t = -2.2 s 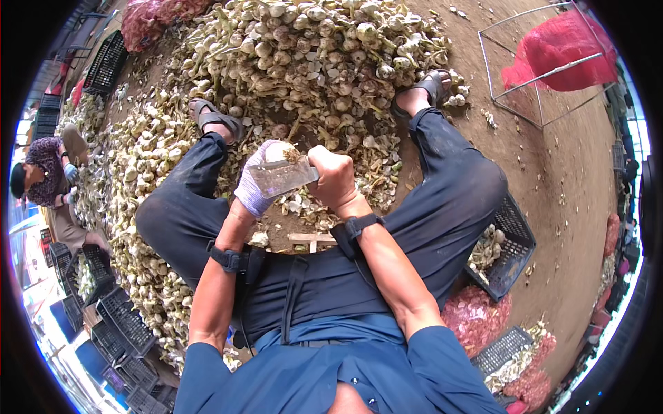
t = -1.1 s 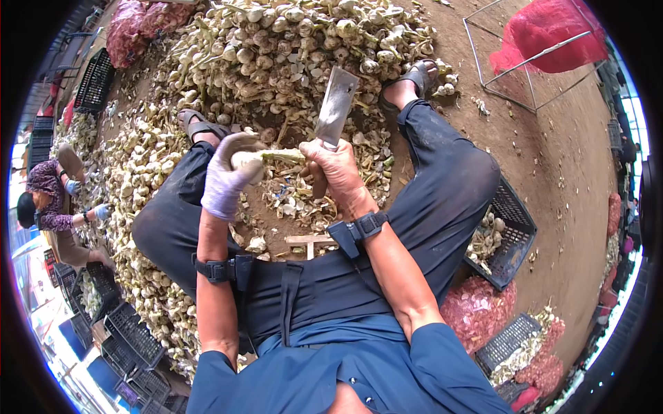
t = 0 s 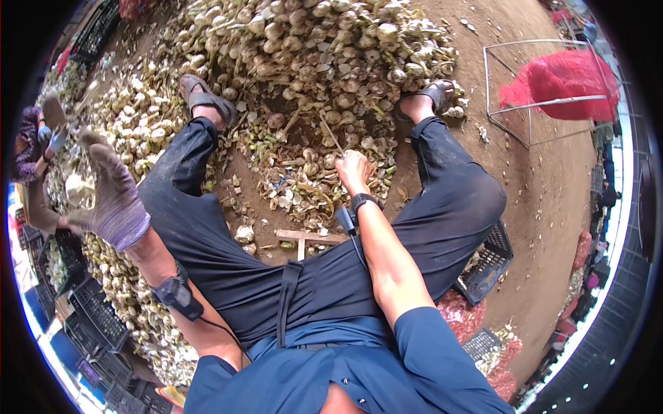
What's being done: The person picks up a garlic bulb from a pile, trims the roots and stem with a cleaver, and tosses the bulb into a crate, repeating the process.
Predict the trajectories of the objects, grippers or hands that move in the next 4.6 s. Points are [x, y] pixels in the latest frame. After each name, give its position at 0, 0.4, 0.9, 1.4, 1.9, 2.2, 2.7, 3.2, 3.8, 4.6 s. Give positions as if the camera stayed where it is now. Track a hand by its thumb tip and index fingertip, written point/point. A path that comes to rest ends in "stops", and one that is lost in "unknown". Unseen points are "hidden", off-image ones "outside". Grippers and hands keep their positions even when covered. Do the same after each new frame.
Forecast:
steel cleaver: [333, 137] [326, 148] [337, 96] [363, 105] [292, 165] [288, 174] [292, 184] [346, 121] [378, 125] [342, 129]
garlic bulb: hidden hidden [289, 134] [307, 144] [297, 139] [294, 145] [300, 152] [302, 156] [315, 143] [300, 153]
left hand: [62, 220]/[82, 139] [87, 183]/[114, 128] [299, 165]/[274, 126] [319, 165]/[300, 120] [307, 173]/[290, 125] [301, 180]/[288, 128] [306, 171]/[301, 131] [319, 176]/[307, 140] [331, 167]/[323, 123] [314, 153]/[309, 142]
right hand: [340, 159]/[346, 160] [334, 165]/[341, 162] [305, 134]/[299, 130] [327, 143]/[322, 151] [310, 173]/[328, 157] [307, 173]/[320, 161] [314, 184]/[323, 167] [334, 148]/[340, 154] [339, 148]/[337, 155] [336, 154]/[344, 157]

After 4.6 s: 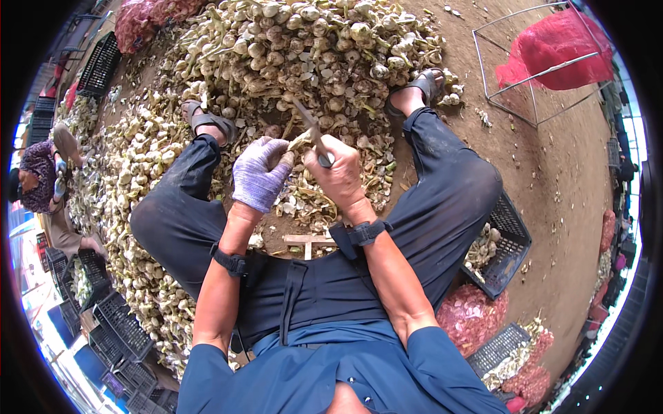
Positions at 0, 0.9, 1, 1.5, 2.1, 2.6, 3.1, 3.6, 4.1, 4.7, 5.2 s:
steel cleaver: [312, 129] [330, 129] [338, 135] [307, 134] [289, 106] [272, 135] [274, 165] [315, 126] [335, 120] [320, 145] [304, 146]
garlic bulb: [278, 157] [127, 169] [79, 183] hidden hidden hidden hidden hidden hidden hidden hidden
garlic bulb: hidden hidden hidden hidden [263, 130] [253, 141] [263, 149] [266, 145] [249, 143] [82, 207] hidden
left hand: [290, 156]/[285, 146] [108, 180]/[123, 149] [89, 208]/[96, 159] [118, 180]/[132, 152] [258, 155]/[235, 130] [268, 151]/[260, 128] [282, 175]/[277, 155] [285, 157]/[274, 129] [260, 154]/[253, 127] [80, 230]/[90, 166] [115, 186]/[123, 159]
right hand: [309, 153]/[318, 155] [327, 145]/[332, 151] [336, 143]/[343, 149] [321, 144]/[325, 138] [272, 125]/[269, 127] [289, 153]/[299, 150] [286, 161]/[295, 154] [298, 152]/[302, 159] [310, 148]/[310, 159] [330, 170]/[335, 169] [314, 161]/[318, 159]

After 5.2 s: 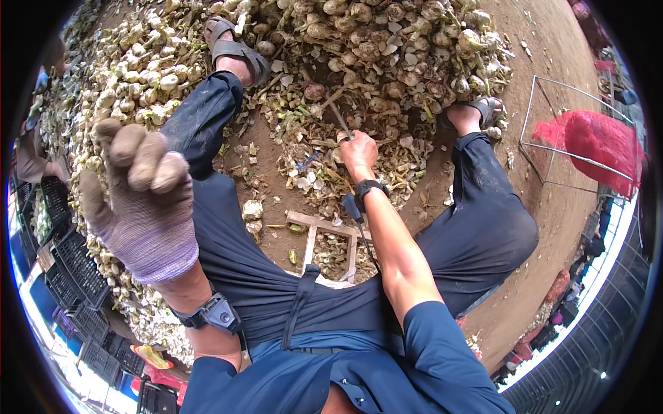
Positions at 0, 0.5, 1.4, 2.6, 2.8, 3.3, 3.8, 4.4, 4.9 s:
steel cleaver: [340, 119] [380, 127] [332, 180] [340, 170] [359, 129] [345, 172] [384, 132] [425, 134] [346, 141]
garlic bulb: [343, 138] [335, 146] [337, 147] [335, 138] [349, 158] [340, 145] [354, 159] [342, 156] [310, 152]
left hand: [92, 180]/[112, 115] [348, 182]/[342, 124] [347, 180]/[343, 134] [344, 167]/[340, 129] [366, 174]/[360, 141] [358, 170]/[345, 134] [380, 180]/[369, 138] [360, 158]/[359, 147] [311, 129]/[318, 107]
right hand: [346, 140]/[351, 139] [353, 135]/[350, 134] [354, 182]/[369, 175] [351, 180]/[366, 172] [363, 156]/[363, 163] [354, 179]/[368, 174] [354, 157]/[346, 165] [389, 161]/[387, 169] [346, 168]/[348, 165]

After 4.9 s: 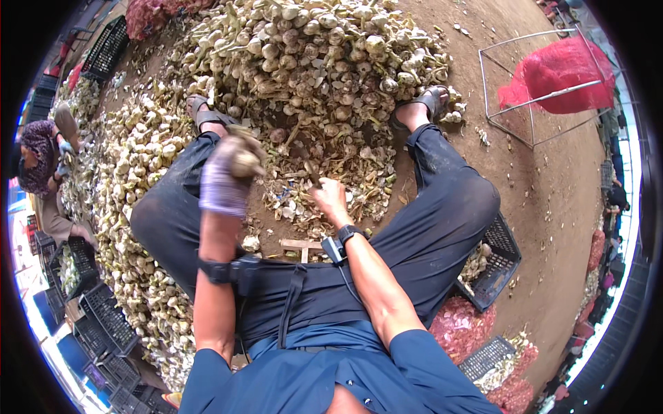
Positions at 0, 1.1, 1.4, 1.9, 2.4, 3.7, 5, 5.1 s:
steel cleaver: [309, 166] [280, 121] [285, 144] [269, 180] [318, 137] [321, 137] [361, 145] [364, 144]
garlic bulb: hidden [289, 143] [275, 150] [276, 156] [285, 170] [271, 163] hidden hidden
left hand: [239, 146]/[243, 133] [254, 171]/[243, 137] [274, 165]/[276, 139] [289, 175]/[282, 147] [305, 181]/[292, 161] [289, 159]/[291, 155] [133, 161]/[166, 122] [153, 151]/[187, 117]
right hand: [314, 187]/[317, 185] [288, 142]/[300, 140] [292, 169]/[305, 161] [294, 181]/[303, 172] [326, 160]/[331, 166] [319, 157]/[323, 160] [364, 161]/[369, 160] [359, 160]/[365, 162]

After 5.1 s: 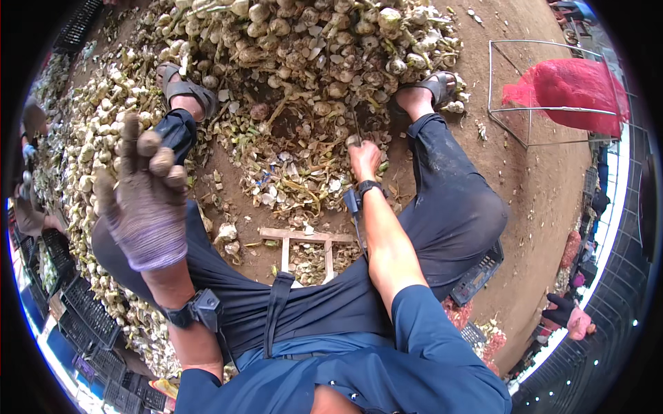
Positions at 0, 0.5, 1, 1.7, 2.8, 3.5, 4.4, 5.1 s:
steel cleaver: [357, 126] [321, 97] [264, 158] [338, 122] [304, 146] [307, 98] [287, 63] [270, 165]
garlic bulb: [354, 142] [282, 118] [252, 144] [281, 167] [261, 173] hidden hidden hidden
garlic bulb: hidden hidden hidden hidden hidden hidden [258, 111] [272, 139]
left hand: [99, 177]/[142, 115] [266, 146]/[249, 114] [274, 169]/[264, 134] [300, 179]/[292, 151] [282, 162]/[283, 161] [78, 199]/[95, 150] [259, 156]/[221, 114] [291, 167]/[290, 141]
right hand: [350, 144]/[356, 146] [289, 137]/[290, 124] [283, 170]/[297, 160] [337, 141]/[342, 146] [306, 160]/[310, 162] [327, 116]/[330, 112] [271, 102]/[275, 105] [286, 174]/[302, 163]

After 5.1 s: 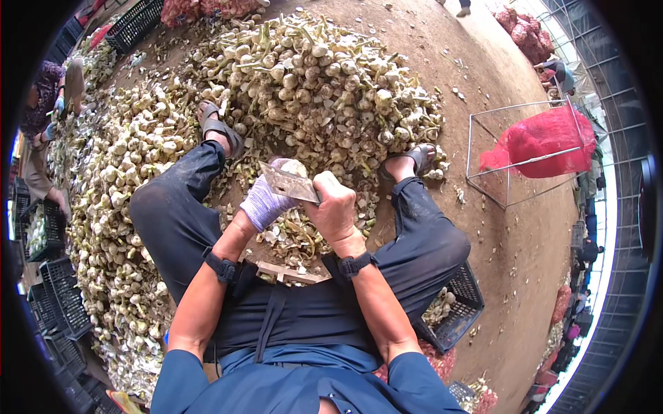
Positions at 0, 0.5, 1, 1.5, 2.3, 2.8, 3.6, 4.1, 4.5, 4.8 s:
steel cleaver: [291, 184] [292, 188] [341, 169] [358, 158] [348, 194] [345, 179] [338, 135] [536, 232] [457, 279] hidden
garlic bulb: [293, 170] [292, 174] [298, 180] [298, 188] [177, 137] hidden hidden hidden hidden hidden
garlic bulb: hidden hidden hidden hidden hidden hidden [290, 155] [505, 216] hidden hidden
left hand: [303, 192]/[305, 174] [300, 195]/[302, 180] [315, 197]/[305, 168] [314, 195]/[312, 172] [155, 133]/[189, 108] [132, 153]/[164, 128] [281, 163]/[280, 147] [276, 144]/[274, 137] [281, 173]/[281, 162] [260, 186]/[264, 174]
right hand: [301, 193]/[314, 186] [304, 192]/[312, 190] [324, 186]/[322, 192] [326, 179]/[327, 185] [342, 209]/[344, 207] [340, 194]/[346, 195] [292, 164]/[293, 145] [504, 224]/[507, 214] [442, 279]/[436, 282] [417, 218]/[414, 222]

